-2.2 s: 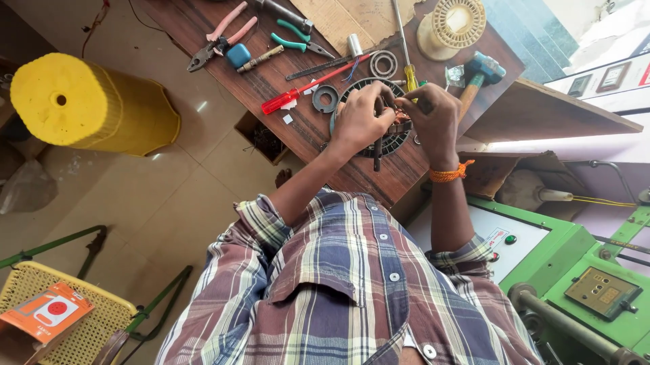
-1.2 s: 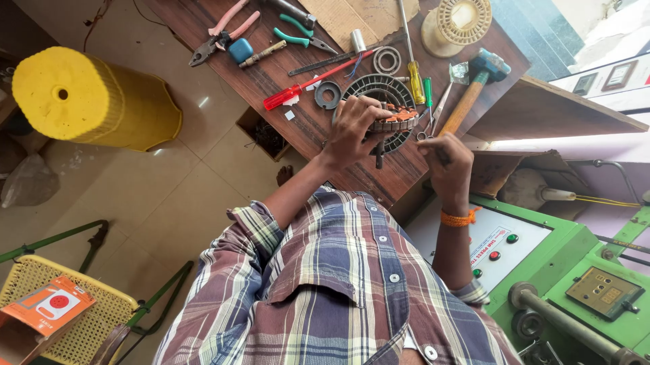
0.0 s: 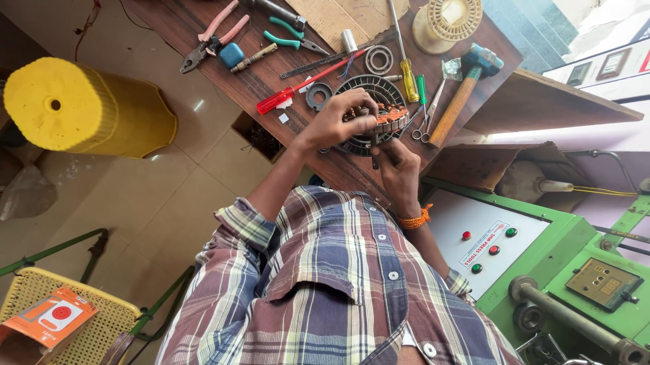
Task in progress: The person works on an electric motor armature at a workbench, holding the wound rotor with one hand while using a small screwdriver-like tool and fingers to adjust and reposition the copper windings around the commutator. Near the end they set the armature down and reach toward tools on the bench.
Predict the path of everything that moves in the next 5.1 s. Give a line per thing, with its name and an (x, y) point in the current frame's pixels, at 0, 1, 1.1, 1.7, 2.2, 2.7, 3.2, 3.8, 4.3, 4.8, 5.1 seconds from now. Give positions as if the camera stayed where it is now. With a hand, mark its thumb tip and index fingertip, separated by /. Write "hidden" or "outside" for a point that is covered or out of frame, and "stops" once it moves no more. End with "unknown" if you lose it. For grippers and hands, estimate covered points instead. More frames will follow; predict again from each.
left hand: (372, 123)/(377, 111) (385, 107)/(380, 96) (382, 108)/(382, 103) (378, 134)/(378, 106) (385, 132)/(377, 111) (383, 113)/(384, 107) (377, 139)/(372, 120) (383, 132)/(374, 111) (365, 121)/(369, 119) (385, 139)/(385, 115) (381, 135)/(382, 115)
right hand: (373, 149)/(376, 151) (384, 95)/(395, 91) (384, 97)/(394, 95) (378, 145)/(380, 147) (390, 106)/(393, 102) (383, 105)/(393, 102) (380, 151)/(382, 152) (384, 99)/(386, 92) (376, 141)/(382, 137) (392, 149)/(392, 144) (398, 120)/(399, 115)

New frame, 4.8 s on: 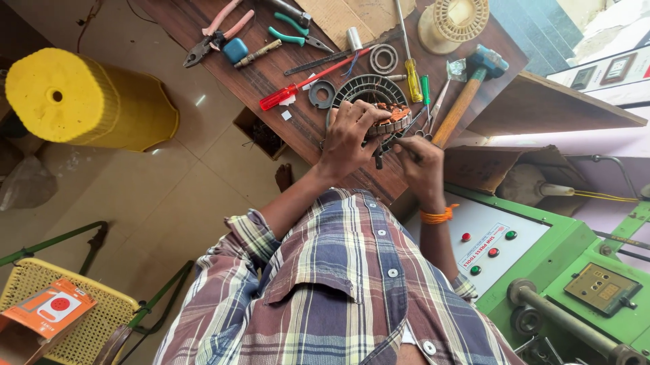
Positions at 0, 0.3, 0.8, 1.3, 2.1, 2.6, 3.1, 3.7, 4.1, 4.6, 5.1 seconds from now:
left hand: (389, 137)/(389, 112) (385, 133)/(386, 113) (386, 109)/(388, 105) (388, 138)/(380, 115) (389, 118)/(377, 102) (370, 120)/(376, 118) (389, 136)/(383, 116) (391, 138)/(379, 118) (381, 140)/(377, 121) (389, 123)/(376, 97) (369, 122)/(374, 120)
right hand: (395, 148)/(395, 142) (402, 118)/(403, 113) (391, 105)/(400, 101) (389, 149)/(389, 149) (385, 95)/(394, 89) (371, 148)/(375, 146) (408, 144)/(405, 138) (400, 115)/(404, 112) (405, 149)/(405, 144) (385, 98)/(393, 92) (368, 145)/(374, 144)

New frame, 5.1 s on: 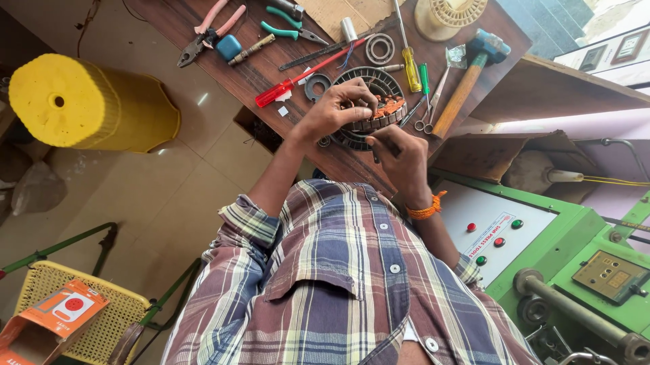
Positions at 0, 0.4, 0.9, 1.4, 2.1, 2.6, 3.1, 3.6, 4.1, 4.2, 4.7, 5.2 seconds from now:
left hand: (368, 115)/(373, 112) (383, 132)/(376, 112) (386, 127)/(375, 107) (375, 108)/(378, 104) (386, 131)/(375, 110) (388, 118)/(376, 90) (365, 110)/(372, 110) (388, 128)/(382, 107) (384, 126)/(380, 99) (389, 113)/(380, 89) (369, 114)/(378, 110) (376, 128)/(373, 109)
right hand: (368, 138)/(374, 137) (390, 142)/(392, 142) (388, 97)/(390, 92) (385, 110)/(397, 108) (410, 139)/(412, 135) (385, 89)/(393, 83) (379, 134)/(386, 130) (408, 138)/(412, 135) (387, 84)/(391, 78) (388, 84)/(395, 78) (375, 135)/(380, 134) (378, 139)/(376, 137)

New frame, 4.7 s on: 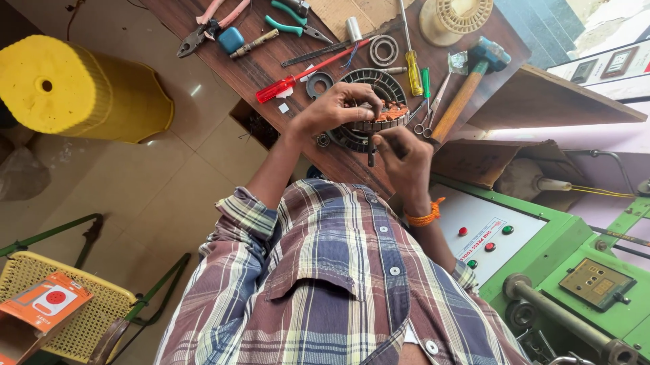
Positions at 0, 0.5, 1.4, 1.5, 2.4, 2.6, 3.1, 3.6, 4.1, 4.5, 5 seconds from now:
left hand: (368, 116)/(377, 112) (375, 130)/(373, 111) (385, 108)/(378, 94) (380, 106)/(382, 97) (387, 133)/(372, 109) (386, 130)/(371, 107) (383, 105)/(380, 101) (372, 127)/(371, 111) (381, 129)/(376, 109) (385, 106)/(378, 95) (364, 113)/(369, 112)
right hand: (374, 137)/(378, 136) (375, 141)/(374, 139) (384, 95)/(395, 92) (384, 99)/(395, 96) (405, 136)/(407, 134) (395, 114)/(397, 108) (384, 96)/(393, 92) (373, 145)/(373, 144) (394, 114)/(396, 108) (383, 93)/(394, 88) (369, 142)/(371, 139)

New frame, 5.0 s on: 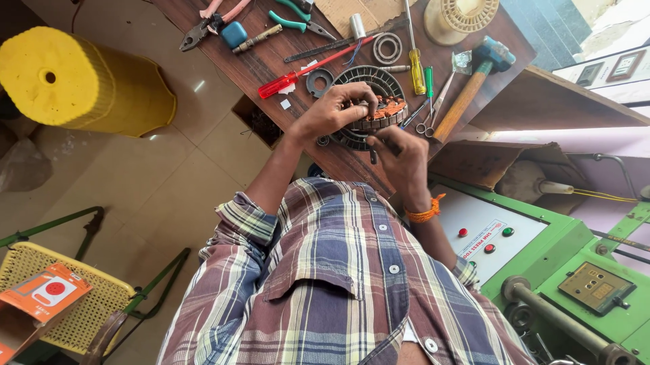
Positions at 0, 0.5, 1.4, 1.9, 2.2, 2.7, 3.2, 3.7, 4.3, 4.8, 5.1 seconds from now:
left hand: (367, 112)/(371, 110) (384, 130)/(375, 109) (367, 114)/(373, 112) (385, 132)/(374, 109) (385, 127)/(368, 108) (379, 103)/(379, 100) (361, 115)/(367, 112) (383, 130)/(376, 111) (380, 101)/(372, 87) (363, 116)/(368, 109) (386, 133)/(386, 110)
right hand: (370, 141)/(373, 138) (409, 130)/(413, 124) (373, 135)/(379, 132) (408, 138)/(408, 136) (399, 107)/(403, 103) (383, 94)/(393, 90) (368, 145)/(369, 143) (406, 126)/(410, 122) (382, 88)/(390, 84) (370, 143)/(372, 141) (401, 136)/(400, 129)

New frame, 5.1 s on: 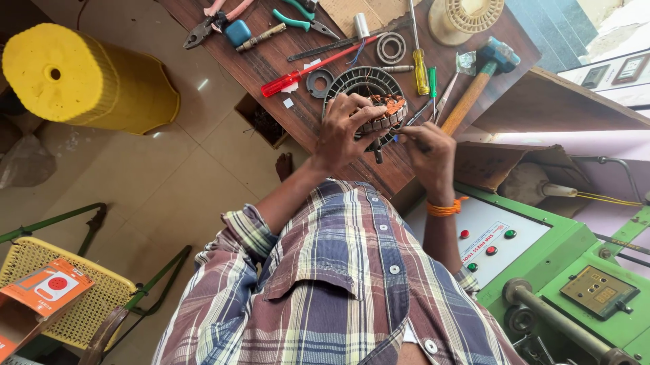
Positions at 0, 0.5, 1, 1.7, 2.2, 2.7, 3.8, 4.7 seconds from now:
left hand: (388, 133)/(388, 110) (383, 118)/(386, 95) (369, 97)/(375, 97) (382, 129)/(378, 104) (388, 125)/(380, 99) (375, 106)/(381, 105) (384, 128)/(376, 106) (365, 114)/(368, 105)
right hand: (403, 136)/(403, 129) (391, 86)/(393, 81) (381, 107)/(388, 100) (394, 138)/(394, 132) (394, 82)/(398, 78) (385, 113)/(392, 109) (391, 98)/(392, 92) (366, 139)/(370, 137)

